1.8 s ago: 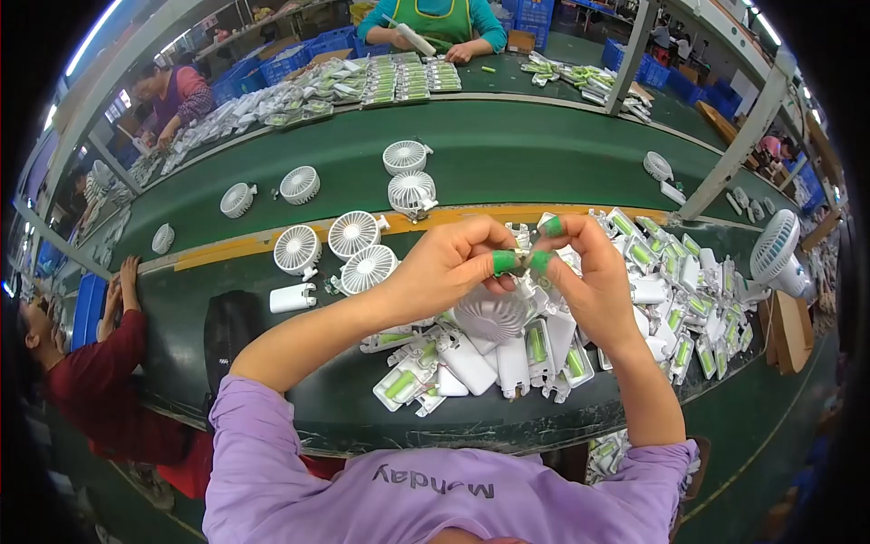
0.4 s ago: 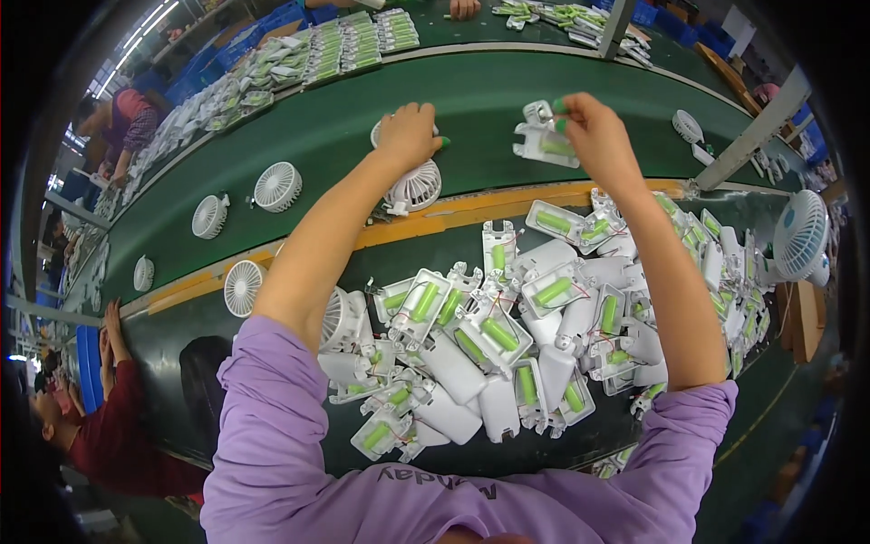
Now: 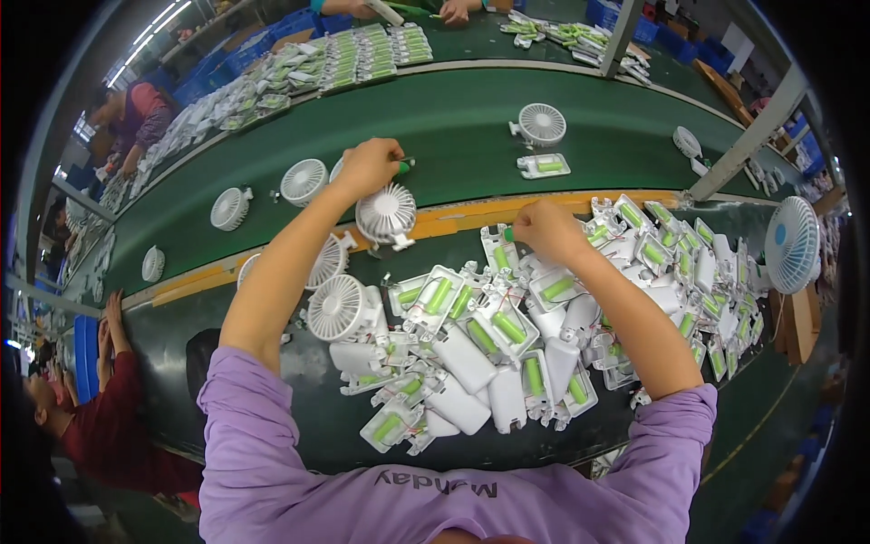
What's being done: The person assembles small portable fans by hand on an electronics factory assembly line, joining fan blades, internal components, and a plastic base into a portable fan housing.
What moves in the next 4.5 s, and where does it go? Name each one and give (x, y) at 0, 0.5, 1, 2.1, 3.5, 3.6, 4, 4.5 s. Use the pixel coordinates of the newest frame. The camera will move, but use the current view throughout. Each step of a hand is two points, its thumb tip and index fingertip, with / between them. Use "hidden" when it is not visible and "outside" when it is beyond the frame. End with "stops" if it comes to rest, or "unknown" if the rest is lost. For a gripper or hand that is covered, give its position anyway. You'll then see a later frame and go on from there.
white round fan head: (343, 170) (400, 253) (454, 378) (463, 239) (582, 203) stops
white fan base with green battery: (541, 258) (475, 268) (527, 346) (540, 174) (604, 218) stops
white round fan head: (304, 181) (304, 181) (304, 181) (304, 181) (453, 312) (459, 327) (447, 354) (438, 380)
white fan base with green battery: hidden hidden hidden hidden (531, 334) (535, 340) (510, 357) (512, 353)
left hand: (396, 168)/(395, 158) (422, 205)/(423, 190) (477, 292)/(495, 279) (367, 164)/(363, 131) (459, 257)/(464, 240) (465, 273)/(475, 252) (479, 297)/(494, 277) (482, 300)/(497, 283)
right hand: (514, 231)/(523, 234) (502, 218)/(485, 208) (533, 298)/(532, 286) (543, 137)/(547, 156) (529, 267)/(515, 250) (530, 282)/(514, 257) (537, 305)/(528, 280) (540, 300)/(531, 277)

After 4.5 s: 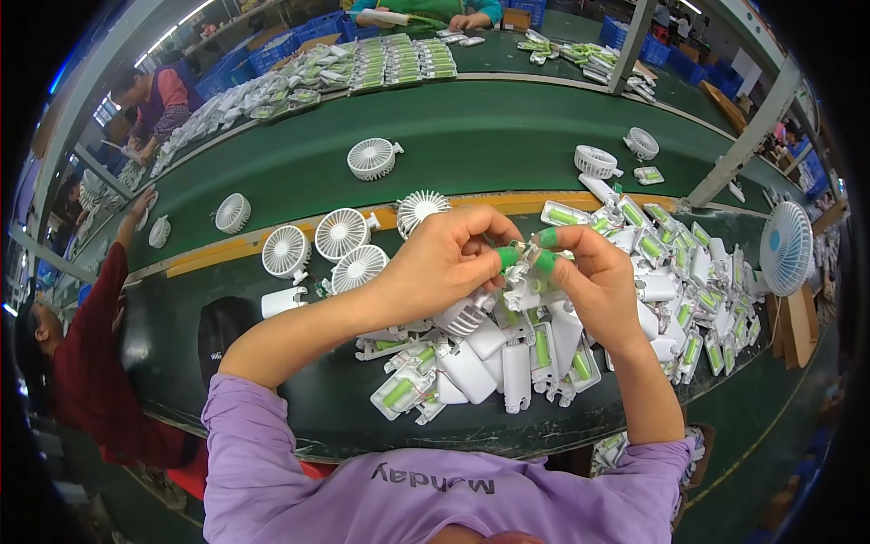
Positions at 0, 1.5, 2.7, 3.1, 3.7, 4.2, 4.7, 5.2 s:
white round fan head: (595, 160) (595, 160) (595, 160) (595, 160) (595, 160) (609, 162) (647, 179) (647, 179)
white fan base with green battery: (597, 188) (597, 188) (597, 188) (597, 188) (597, 188) (577, 183) (592, 185) (592, 185)
white round fan head: (462, 316) (489, 287) (661, 136) stops
white fan base with green battery: (527, 290) (524, 283) (672, 165) stops
white round fan head: (371, 158) (371, 158) hidden (439, 172) (480, 199) (488, 189) (486, 209) (483, 221)
left hand: (499, 259)/(512, 247) (504, 269)/(514, 265) (431, 179)/(432, 164) (431, 180)/(424, 167) (451, 209)/(452, 192) (459, 216)/(462, 197) (454, 212)/(450, 198) (449, 223)/(449, 211)
right hand: (548, 263)/(541, 244) (548, 269)/(553, 240) (527, 230)/(527, 221) (533, 257)/(525, 243) (556, 201)/(550, 189) (591, 142)/(592, 141) (611, 226)/(606, 222) (606, 212)/(597, 202)

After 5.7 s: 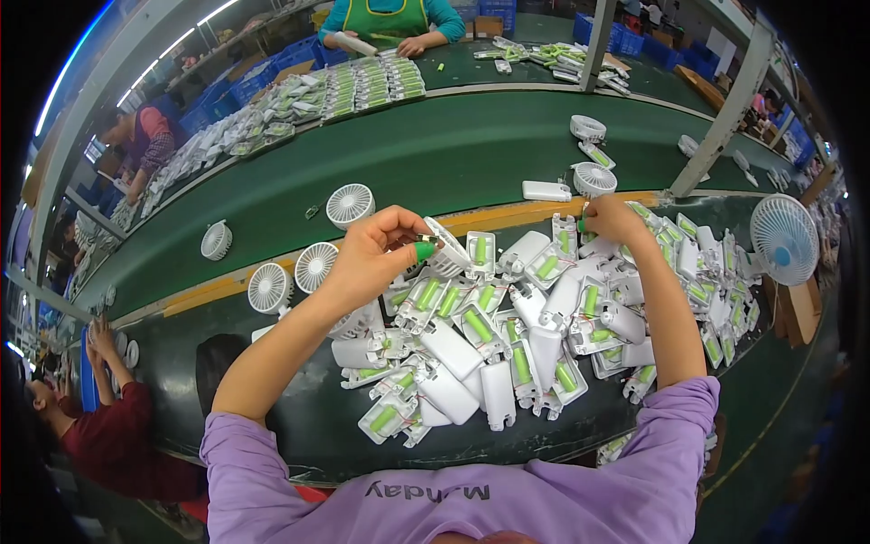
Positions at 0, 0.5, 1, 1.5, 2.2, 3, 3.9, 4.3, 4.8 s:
white round fan head: (446, 248) (456, 280) (446, 281) (449, 303) (414, 322) (447, 268) (594, 156) stops
white fan base with green battery: hidden (594, 217) (586, 206) (488, 271) (466, 278) (481, 245) (603, 188) stops
white round fan head: (351, 205) (351, 205) (351, 205) (351, 205) (351, 205) (351, 205) (452, 190) (430, 213) (431, 243)
left hand: (426, 247)/(428, 234) (430, 260)/(431, 246) (428, 256)/(432, 244) (444, 257)/(450, 245) (462, 273)/(474, 266) (454, 228)/(463, 222) (418, 198)/(419, 190) (423, 212)/(427, 195) (428, 228)/(430, 203)
right hand: (591, 220)/(592, 219) (589, 224)/(589, 222) (595, 200)/(596, 185) (526, 249)/(515, 232) (507, 273)/(506, 254) (501, 212)/(506, 206) (482, 273)/(469, 260) (473, 257)/(459, 240) (480, 253)/(473, 248)

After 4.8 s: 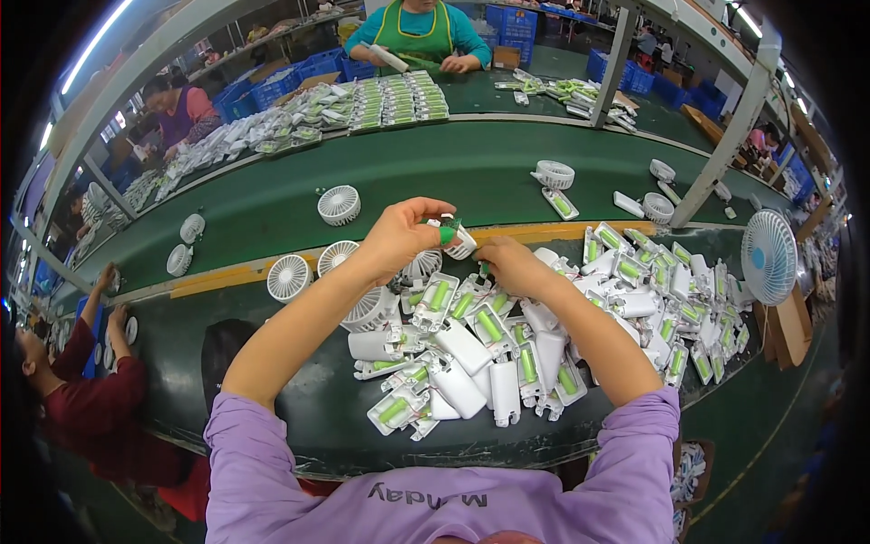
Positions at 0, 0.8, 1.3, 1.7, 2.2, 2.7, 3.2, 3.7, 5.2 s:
white round fan head: (458, 242) (463, 250) (470, 266) (467, 283) (469, 290) (470, 274) (465, 286) (467, 293) (550, 161)
white fan base with green battery: (492, 276) (495, 254) (513, 267) (507, 292) (505, 297) (517, 281) (507, 293) (502, 299) (544, 183)
left hand: (449, 234)/(450, 214) (456, 231)/(462, 210) (464, 251)/(486, 231) (465, 266)/(490, 251) (477, 270)/(482, 263) (476, 257)/(490, 245) (476, 265)/(490, 261) (479, 275)/(491, 276) (454, 181)/(468, 160)
right hand: (488, 267)/(481, 261) (501, 235)/(499, 237) (511, 244)/(503, 242) (502, 263)/(501, 271) (504, 267)/(498, 262) (517, 256)/(513, 251) (513, 266)/(512, 263) (508, 271)/(512, 267) (518, 270)/(521, 266)

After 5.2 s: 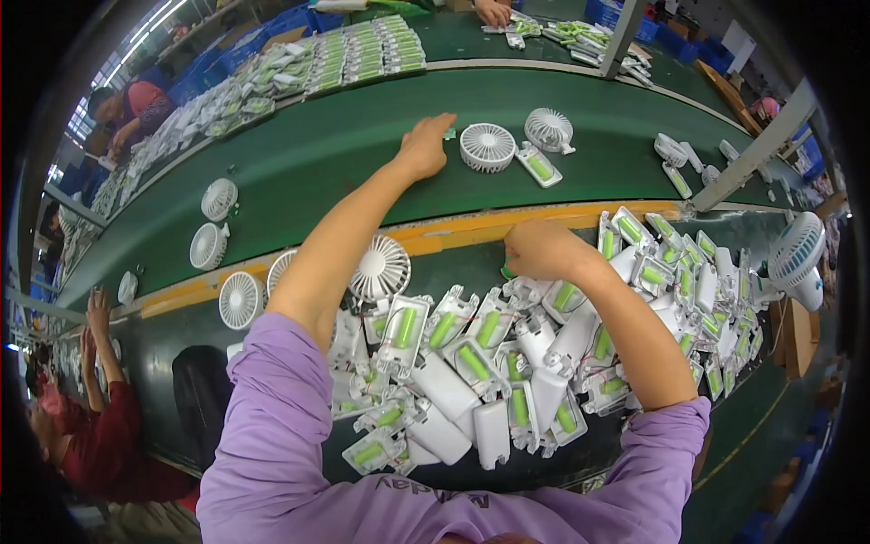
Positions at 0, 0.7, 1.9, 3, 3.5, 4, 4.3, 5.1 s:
white round fan head: (487, 146) (460, 175) (460, 315) (462, 358) (457, 378) (457, 411) (456, 427) (445, 464)
white fan base with green battery: hidden (538, 299) (459, 521) (484, 489) (462, 529) (464, 537) outside outside
left hand: (435, 147)/(452, 119) (443, 193)/(449, 183) (474, 268)/(488, 247) (479, 286)/(491, 282) (484, 293)/(496, 286) (489, 313)/(503, 302) (487, 316)/(503, 307) (487, 331)/(504, 327)
right hand: (516, 267)/(519, 260) (530, 245)/(523, 225) (531, 290)/(539, 248) (550, 297)/(551, 269) (548, 300)/(544, 288) (531, 310)/(534, 307) (535, 317)/(539, 310) (533, 328)/(547, 317)

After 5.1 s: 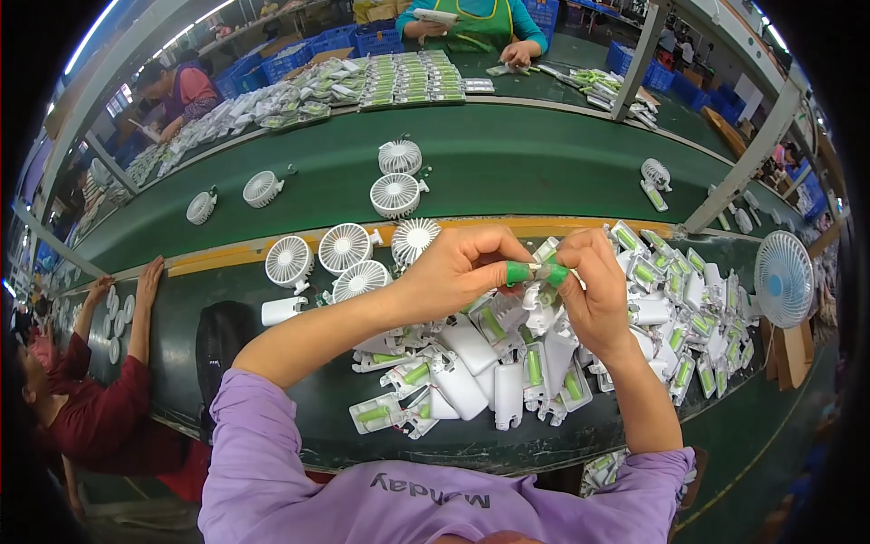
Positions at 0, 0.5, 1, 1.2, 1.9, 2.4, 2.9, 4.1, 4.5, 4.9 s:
white round fan head: (506, 301) (507, 238) (510, 131) (565, 161) stops
white fan base with green battery: (544, 288) (515, 222) (521, 145) (578, 160) stops
white round fan head: (400, 158) (400, 158) (430, 161) (442, 176) (424, 187) (404, 184) (447, 194) (506, 205) (501, 202) (502, 210)
white round fan head: (394, 194) (394, 194) (394, 194) (394, 194) (375, 208) (367, 209) stops
white fan base with green battery: hidden hidden (549, 261) (547, 260) (542, 232) (532, 243) (529, 222) (525, 231) (520, 237) (526, 245)
left hand: (516, 270)/(529, 270) (510, 243)/(518, 244) (447, 151)/(426, 133) (461, 166)/(447, 154) (464, 212)/(475, 206) (448, 196)/(456, 185) (460, 155)/(462, 148) (500, 203)/(503, 205) (506, 215)/(513, 203) (504, 228)/(512, 222)
right hand: (550, 273)/(561, 263) (532, 245)/(547, 246) (559, 178)/(564, 178) (552, 247)/(553, 230) (563, 226)/(562, 219) (540, 223)/(540, 211) (544, 202)/(536, 195) (537, 212)/(530, 209) (535, 221)/(527, 211) (535, 224)/(536, 209)

